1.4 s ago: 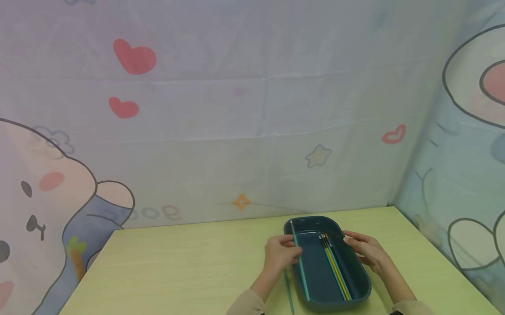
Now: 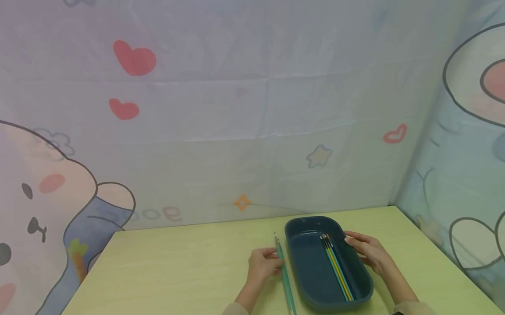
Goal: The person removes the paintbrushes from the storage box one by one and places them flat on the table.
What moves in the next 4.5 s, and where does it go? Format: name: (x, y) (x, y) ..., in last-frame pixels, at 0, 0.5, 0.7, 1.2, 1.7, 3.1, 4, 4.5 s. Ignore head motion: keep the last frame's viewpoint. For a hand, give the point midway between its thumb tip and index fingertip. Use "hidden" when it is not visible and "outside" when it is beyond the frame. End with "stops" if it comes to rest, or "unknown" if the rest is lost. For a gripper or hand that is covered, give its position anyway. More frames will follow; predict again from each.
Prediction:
left hand: (276, 251) (274, 253) (275, 254) (275, 256) (275, 256) (279, 238) (288, 232) (298, 232)

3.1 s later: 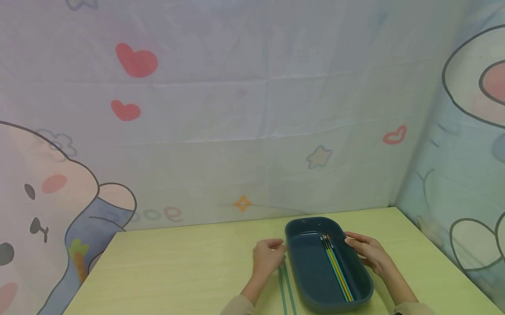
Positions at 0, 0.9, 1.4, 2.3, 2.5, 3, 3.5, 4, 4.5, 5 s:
left hand: (280, 239) (288, 232) (298, 232) (311, 232) (314, 233) (320, 238) (324, 245) (324, 250) (324, 253) (324, 255)

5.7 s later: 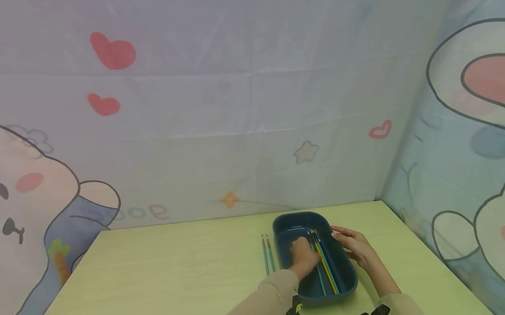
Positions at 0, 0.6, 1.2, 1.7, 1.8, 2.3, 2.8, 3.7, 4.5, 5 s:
teal paintbrush: (317, 263) (316, 263) (316, 262) (315, 261) (314, 260) (312, 255) (306, 251) (294, 258) (282, 260) (276, 262)
left hand: (308, 248) (311, 251) (309, 243) (307, 240) (307, 239) (302, 234) (297, 229) (288, 235) (276, 239) (270, 241)

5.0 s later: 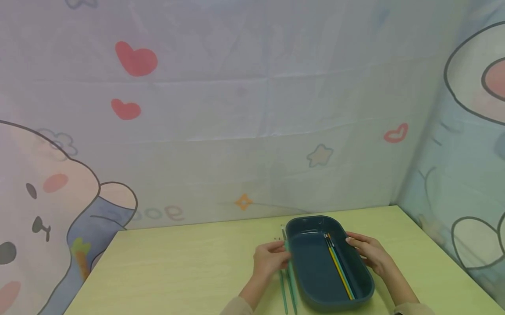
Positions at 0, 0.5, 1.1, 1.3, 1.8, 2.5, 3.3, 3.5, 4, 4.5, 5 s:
teal paintbrush: (290, 265) (284, 268) (278, 273) (277, 275) stops
left hand: (283, 244) (277, 247) (272, 250) (271, 252) (269, 254) (271, 256) (269, 256) (269, 256) (272, 248) (277, 239) (285, 234)

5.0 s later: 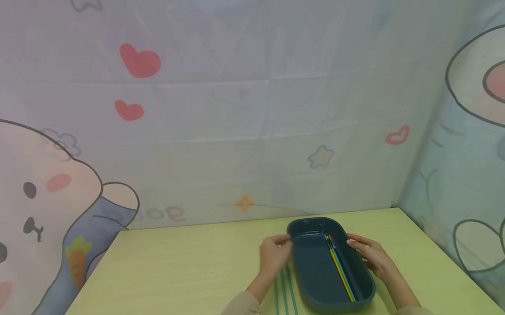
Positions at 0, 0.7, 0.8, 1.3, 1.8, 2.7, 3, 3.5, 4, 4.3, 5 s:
left hand: (286, 235) (301, 232) (303, 232) (310, 232) (317, 234) (328, 241) (328, 242) (332, 249) (334, 254) stops

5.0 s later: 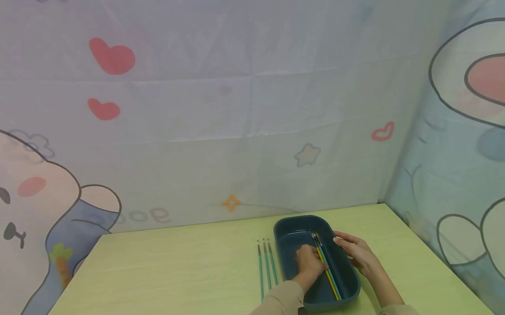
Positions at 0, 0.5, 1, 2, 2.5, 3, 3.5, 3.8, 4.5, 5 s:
yellow paintbrush: (325, 266) (323, 267) (322, 267) (322, 267) (322, 265) (319, 262) (313, 259) (307, 259) (296, 263) (287, 268)
left hand: (319, 252) (315, 256) (314, 256) (317, 250) (315, 248) (310, 245) (305, 240) (299, 241) (290, 244) (281, 248)

